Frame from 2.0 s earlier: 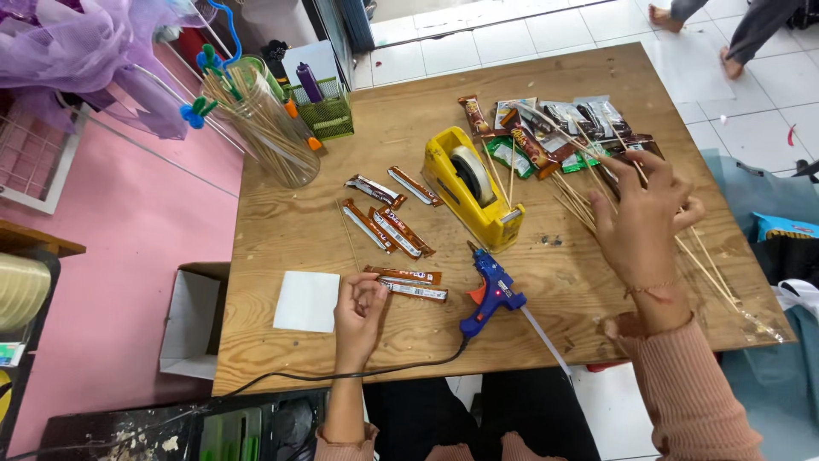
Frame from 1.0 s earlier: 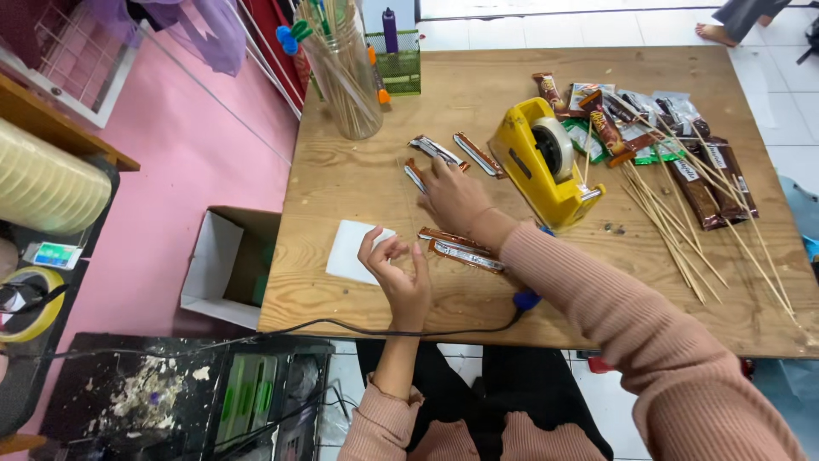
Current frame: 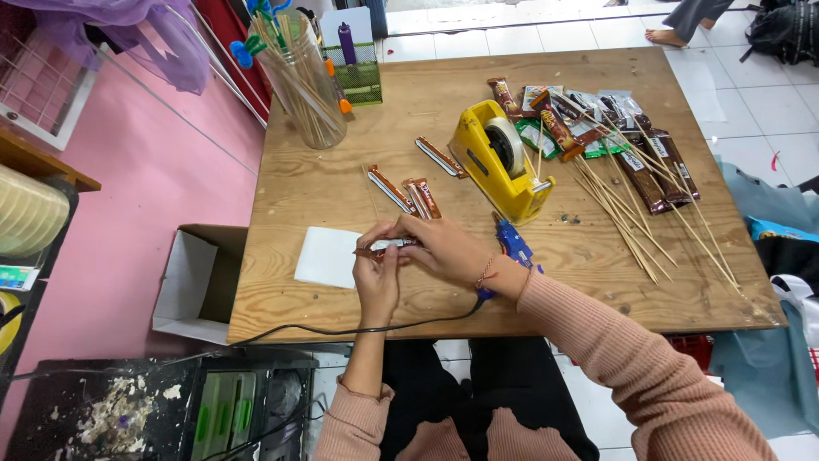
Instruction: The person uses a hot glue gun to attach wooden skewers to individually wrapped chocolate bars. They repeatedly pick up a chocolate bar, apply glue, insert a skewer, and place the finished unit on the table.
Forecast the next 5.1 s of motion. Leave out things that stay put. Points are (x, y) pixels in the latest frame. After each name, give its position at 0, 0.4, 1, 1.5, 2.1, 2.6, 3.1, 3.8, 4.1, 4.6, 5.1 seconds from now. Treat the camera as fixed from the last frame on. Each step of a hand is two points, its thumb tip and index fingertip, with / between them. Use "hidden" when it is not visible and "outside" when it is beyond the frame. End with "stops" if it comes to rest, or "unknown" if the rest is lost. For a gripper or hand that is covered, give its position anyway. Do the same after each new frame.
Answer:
blue hot glue gun: (512, 246) (512, 246) (521, 273) (544, 281) (525, 262) (538, 261) (500, 249) (466, 299) (459, 292) (462, 299) (456, 307)
dark brown wrapped chocolate bar: (386, 247) (399, 237) (385, 236) (364, 253) (437, 307) (460, 303) (429, 263) (410, 273) (406, 274) (404, 272) (399, 270)
left hand: (390, 243)/(384, 226) (410, 299)/(398, 231) (394, 252)/(363, 214) (355, 251)/(375, 229) (442, 290)/(446, 279) (450, 298)/(464, 275) (412, 256)/(430, 238) (404, 248)/(412, 222) (402, 249)/(413, 216) (396, 249)/(404, 218) (396, 247)/(402, 217)
right hand: (399, 251)/(397, 235) (483, 325)/(474, 292) (503, 298)/(513, 293) (526, 322)/(535, 302) (486, 293)/(493, 282) (503, 287)/(509, 290) (495, 265)/(466, 264) (478, 305)/(464, 330) (468, 300)/(467, 322) (471, 309)/(480, 329) (455, 319)/(476, 316)

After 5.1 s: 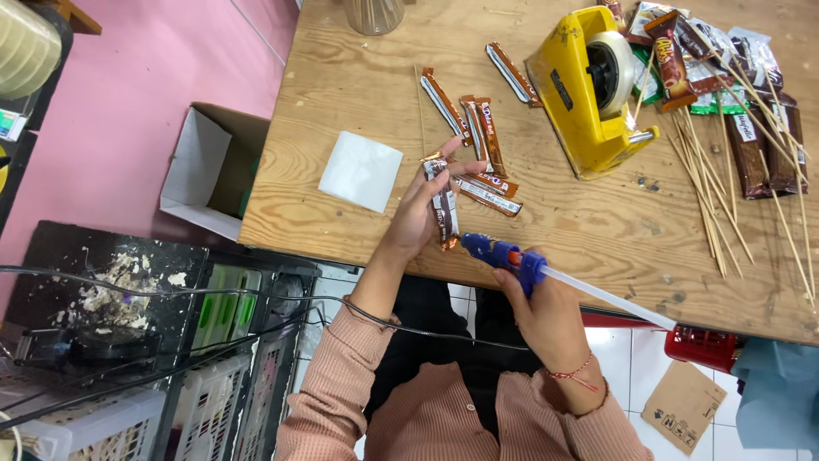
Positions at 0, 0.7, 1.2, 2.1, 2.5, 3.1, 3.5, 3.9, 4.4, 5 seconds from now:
blue hot glue gun: (504, 259) (586, 230) (579, 227) stops
dark brown wrapped chocolate bar: (442, 202) (412, 166) (425, 166) (444, 171) (447, 173) (458, 181) stops
wooden skewer: hidden hidden hidden (759, 189) (660, 203) (522, 223) (531, 223) (536, 219) (513, 222) (510, 221)
left hand: (444, 175)/(455, 140) (375, 156)/(383, 129) (398, 161)/(392, 129) (426, 166)/(440, 140) (426, 165)/(440, 132) (432, 166)/(456, 139) stops
right hand: (493, 270)/(515, 271) (607, 227)/(558, 239) (633, 283)/(595, 287) (767, 198)/(774, 190) (633, 233)/(627, 205) (562, 264)/(554, 251) (565, 263)/(559, 246) (585, 263)/(576, 247) (555, 256)/(539, 248) (554, 256)/(535, 245)

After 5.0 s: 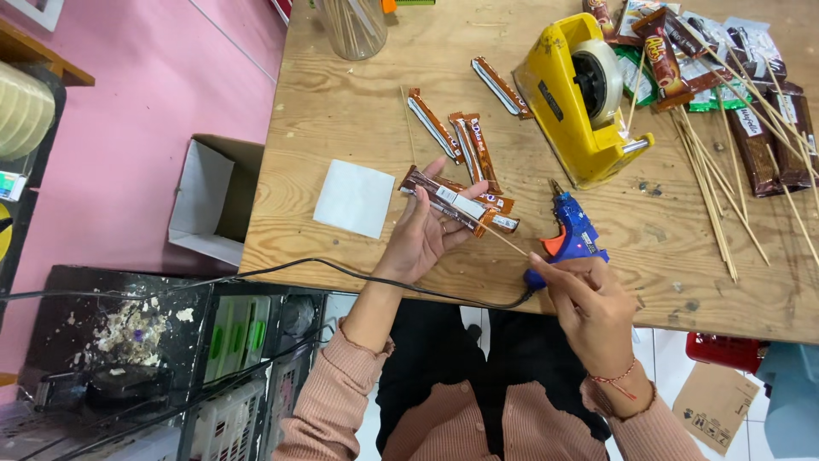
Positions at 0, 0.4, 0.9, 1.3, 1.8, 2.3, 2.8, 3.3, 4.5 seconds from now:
dark brown wrapped chocolate bar: (445, 200) (446, 201) (442, 200) (439, 197) stops
wooden skewer: (504, 238) (505, 239) (499, 238) (525, 247) (528, 247) (527, 247) (539, 229) (493, 206) (500, 207)
left hand: (422, 187)/(444, 161) (425, 188)/(445, 166) (448, 204)/(447, 180) (447, 204)/(439, 176) (446, 201)/(438, 174) (443, 201)/(436, 172) (441, 195)/(435, 178) stops
right hand: (552, 271)/(530, 263) (550, 271)/(527, 260) (541, 278)/(528, 254) (647, 112)/(641, 100) (624, 119)/(644, 76) (631, 163)/(620, 133) (622, 183)/(634, 136) (473, 219)/(475, 201) (504, 195)/(542, 131)

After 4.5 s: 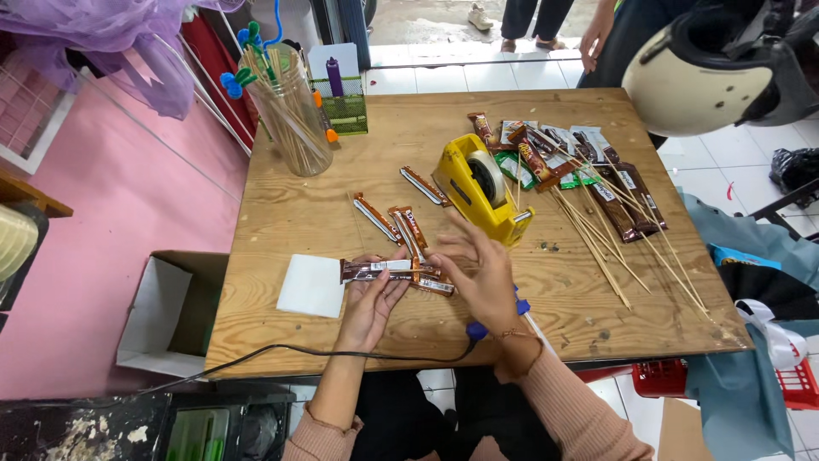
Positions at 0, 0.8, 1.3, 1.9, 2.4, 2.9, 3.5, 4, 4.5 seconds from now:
dark brown wrapped chocolate bar: (380, 270) (369, 269) (365, 266) (365, 267) (384, 279) (375, 272) (371, 267) (357, 262) (357, 262)
wooden skewer: (435, 274) (486, 256) (467, 258) (467, 257) (473, 262) (447, 269) (448, 260) (446, 242) (450, 242)
left hand: (387, 272)/(377, 261) (365, 264)/(371, 258) (376, 267)/(375, 251) (392, 274)/(374, 260) (405, 282)/(386, 273) (395, 277)/(375, 263) (386, 273)/(364, 254) (369, 268)/(352, 250) (362, 268)/(357, 251)
right hand: (431, 261)/(448, 211) (399, 264)/(398, 254) (386, 260)/(386, 253) (387, 258)/(386, 251) (399, 264)/(401, 235) (515, 180)/(516, 172) (503, 204)/(507, 179) (525, 224)/(515, 189) (515, 236)/(509, 206)

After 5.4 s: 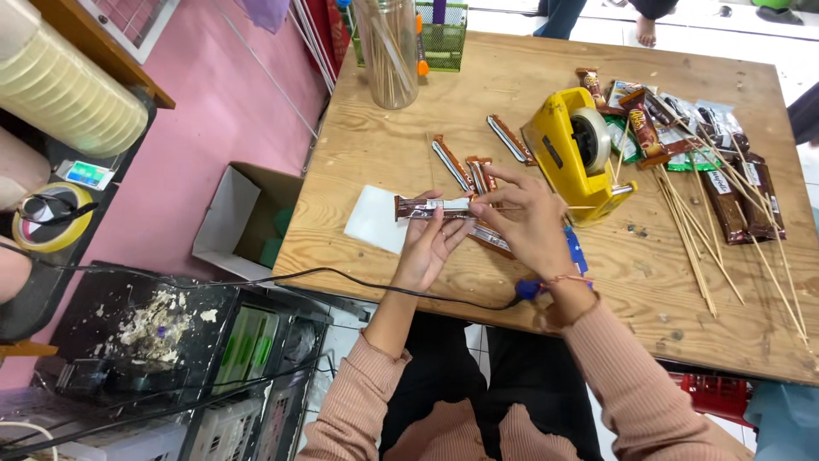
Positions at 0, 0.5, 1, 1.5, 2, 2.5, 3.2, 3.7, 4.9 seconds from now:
dark brown wrapped chocolate bar: (434, 207) (430, 208) (430, 211) (445, 223) (426, 207) (564, 89) (671, 130) stops
wooden skewer: (520, 209) (553, 209) (557, 212) (538, 218) (520, 224) (637, 196) (746, 160) stops
slim orange wrapped chocolate bar: (450, 161) (450, 161) (450, 161) (450, 161) (450, 161) (450, 161) (450, 161) (455, 145) (496, 221)
left hand: (441, 209)/(440, 193) (453, 219)/(439, 194) (461, 223)/(447, 199) (479, 233)/(465, 212) (453, 220)/(438, 199) (459, 221)/(442, 185) (432, 210)/(429, 205) (440, 212)/(438, 204) (486, 238)/(483, 215)
right hand: (474, 208)/(474, 200) (460, 203)/(460, 196) (464, 206)/(463, 195) (472, 206)/(466, 188) (553, 229)/(547, 233) (681, 258)/(669, 249) (538, 196)/(537, 188) (460, 160)/(462, 161) (506, 203)/(510, 195)

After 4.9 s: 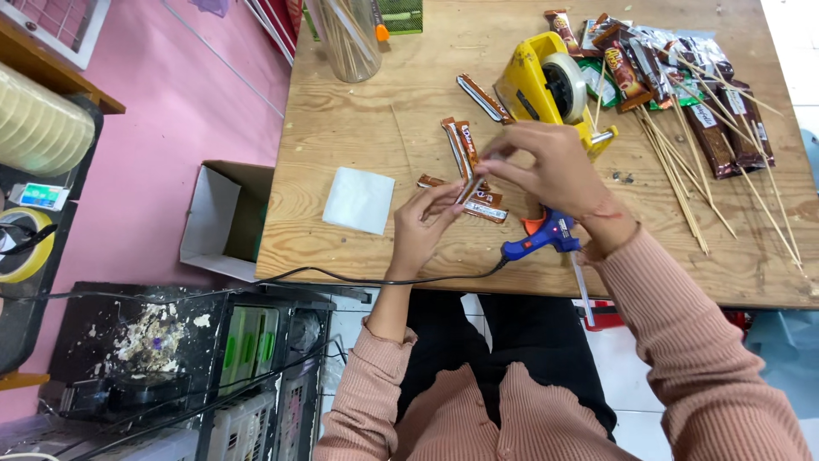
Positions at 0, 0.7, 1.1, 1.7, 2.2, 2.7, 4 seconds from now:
blue hot glue gun: (548, 234) (557, 244) (552, 239) (532, 247) (514, 237) (498, 226) (538, 227)
slim orange wrapped chocolate bar: (471, 187) (408, 177) (407, 184) (414, 200) (423, 202) (422, 206) (398, 198)
left hand: (465, 206)/(459, 182) (423, 184)/(409, 169) (414, 187)/(406, 180) (403, 183)/(410, 186) (413, 188)/(415, 194) (418, 187)/(420, 195) (383, 187)/(391, 187)
right hand: (477, 167)/(480, 157) (533, 269)/(540, 252) (539, 279)/(581, 258) (528, 258)/(513, 275) (514, 245)/(506, 265) (497, 235)/(496, 258) (551, 235)/(541, 245)

